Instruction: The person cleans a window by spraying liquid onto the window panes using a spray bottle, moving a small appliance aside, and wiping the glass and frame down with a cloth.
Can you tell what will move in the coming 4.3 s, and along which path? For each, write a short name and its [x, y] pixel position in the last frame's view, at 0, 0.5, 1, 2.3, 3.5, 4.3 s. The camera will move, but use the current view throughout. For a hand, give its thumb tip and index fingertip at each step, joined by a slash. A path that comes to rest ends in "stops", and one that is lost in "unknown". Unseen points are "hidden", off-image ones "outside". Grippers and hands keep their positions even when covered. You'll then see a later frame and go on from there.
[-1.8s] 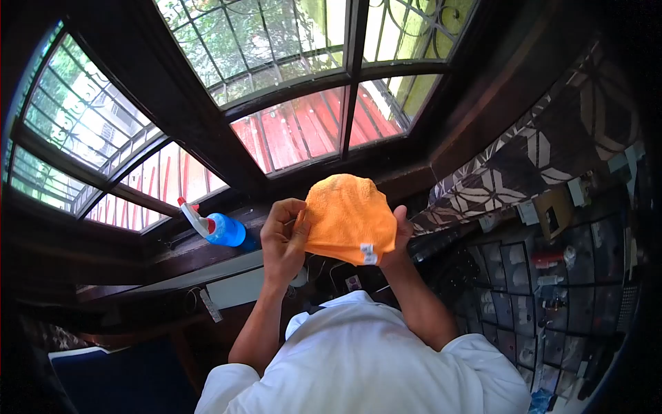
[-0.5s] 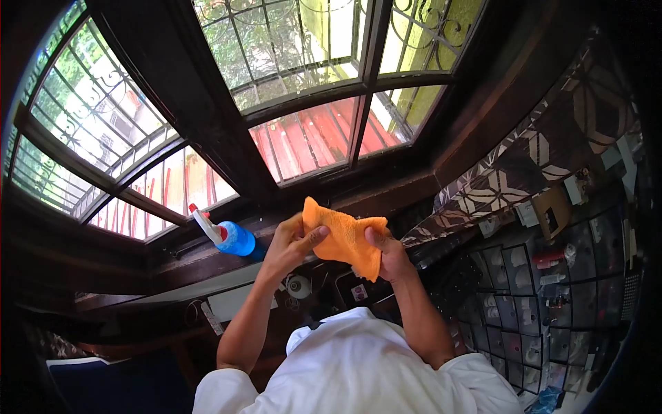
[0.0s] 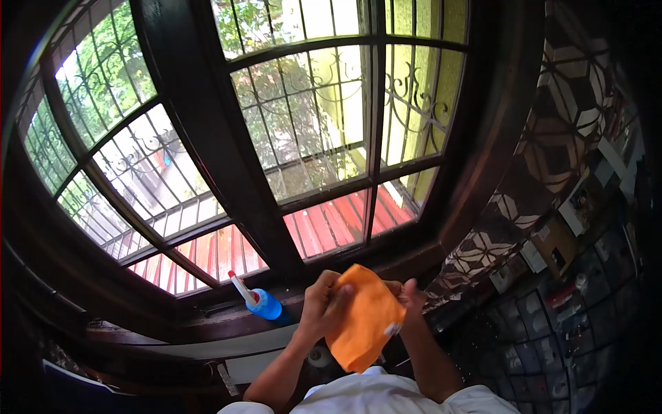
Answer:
orange cleaning cloth: [362, 317] [360, 262] [310, 118] [391, 239] [360, 165] [342, 143]
left hand: [352, 286]/[345, 284] [320, 243]/[312, 239] [293, 215]/[286, 209] [292, 223]/[286, 204] [291, 225]/[287, 206] [287, 222]/[286, 207]
right hand: [412, 280]/[366, 279] [374, 253]/[370, 238] [312, 154]/[304, 107] [411, 231]/[408, 218] [361, 184]/[362, 154] [350, 167]/[339, 127]

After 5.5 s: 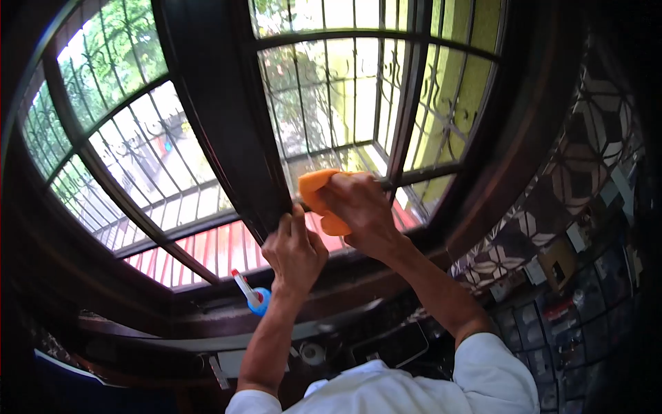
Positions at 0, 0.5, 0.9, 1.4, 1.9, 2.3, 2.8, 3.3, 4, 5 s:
orange cleaning cloth: [325, 199] [356, 72] [371, 155] [385, 83] [389, 127] [364, 175] [345, 88] [317, 116] [326, 203] [379, 69]
right hand: [336, 214]/[319, 188] [368, 100]/[356, 54] [374, 178]/[372, 135] [396, 118]/[390, 66] [397, 154]/[394, 107] [372, 198]/[363, 161] [355, 120]/[338, 71] [334, 142]/[314, 94] [331, 218]/[323, 193] [385, 90]/[379, 54]

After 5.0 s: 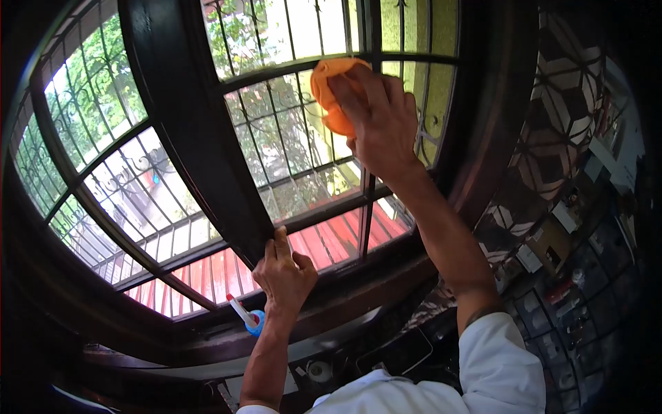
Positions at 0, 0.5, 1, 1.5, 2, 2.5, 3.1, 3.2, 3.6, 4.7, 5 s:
orange cleaning cloth: [336, 93] [351, 212] [324, 162] [274, 112] [297, 183] [278, 204] [355, 201] [373, 156] [271, 111] [321, 219] [364, 217]
left hand: [289, 254]/[280, 226] [289, 255]/[281, 225] [288, 257]/[280, 227] [289, 257]/[281, 226] [292, 258]/[282, 226] [293, 258]/[279, 232] [291, 257]/[281, 227] [292, 257]/[281, 227] [289, 256]/[277, 227] [291, 263]/[280, 236] [314, 264]/[304, 237]
right hand: [345, 112]/[334, 79] [360, 227]/[350, 196] [334, 180]/[312, 150] [298, 145]/[265, 102] [314, 201]/[288, 167] [296, 215]/[273, 192] [368, 214]/[358, 187] [373, 183]/[368, 139] [281, 130]/[262, 99] [321, 234]/[317, 208] [372, 228]/[363, 204]

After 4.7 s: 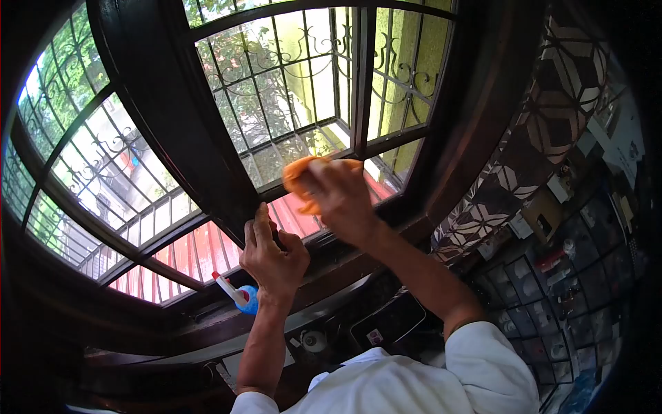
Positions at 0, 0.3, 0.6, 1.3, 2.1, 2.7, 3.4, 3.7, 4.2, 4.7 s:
orange cleaning cloth: [308, 180] [357, 176] [391, 243] [392, 281] [378, 258] [414, 217] [358, 247] [373, 258] stops
left hand: [278, 231]/[264, 202] [304, 232]/[291, 202] [329, 258]/[326, 235] [543, 261]/[527, 259] [480, 268]/[470, 276] [348, 265]/[346, 247] [354, 314]/[350, 302] [467, 371]/[457, 353] [488, 389]/[470, 377] [492, 396]/[462, 386]
right hand: [309, 198]/[304, 169] [365, 188]/[354, 162] [398, 249]/[391, 231] [402, 286]/[391, 275] [385, 263]/[376, 251] [412, 217]/[406, 203] [376, 263]/[360, 242] [473, 321]/[468, 312] [514, 315]/[506, 305] [515, 311]/[508, 299]

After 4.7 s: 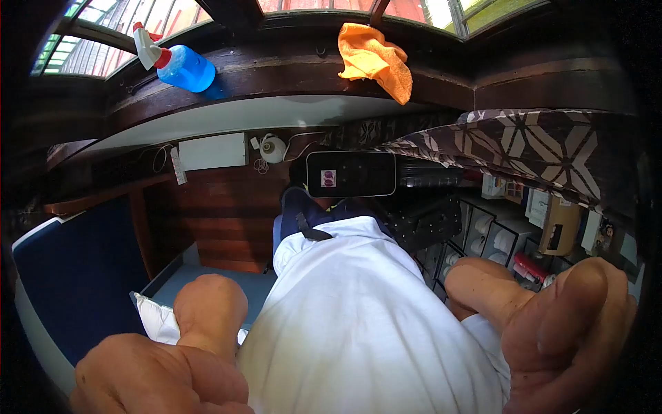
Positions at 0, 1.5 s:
left hand: outside [411, 401]/[431, 408]
right hand: outside/[547, 403] [408, 382]/[418, 382]

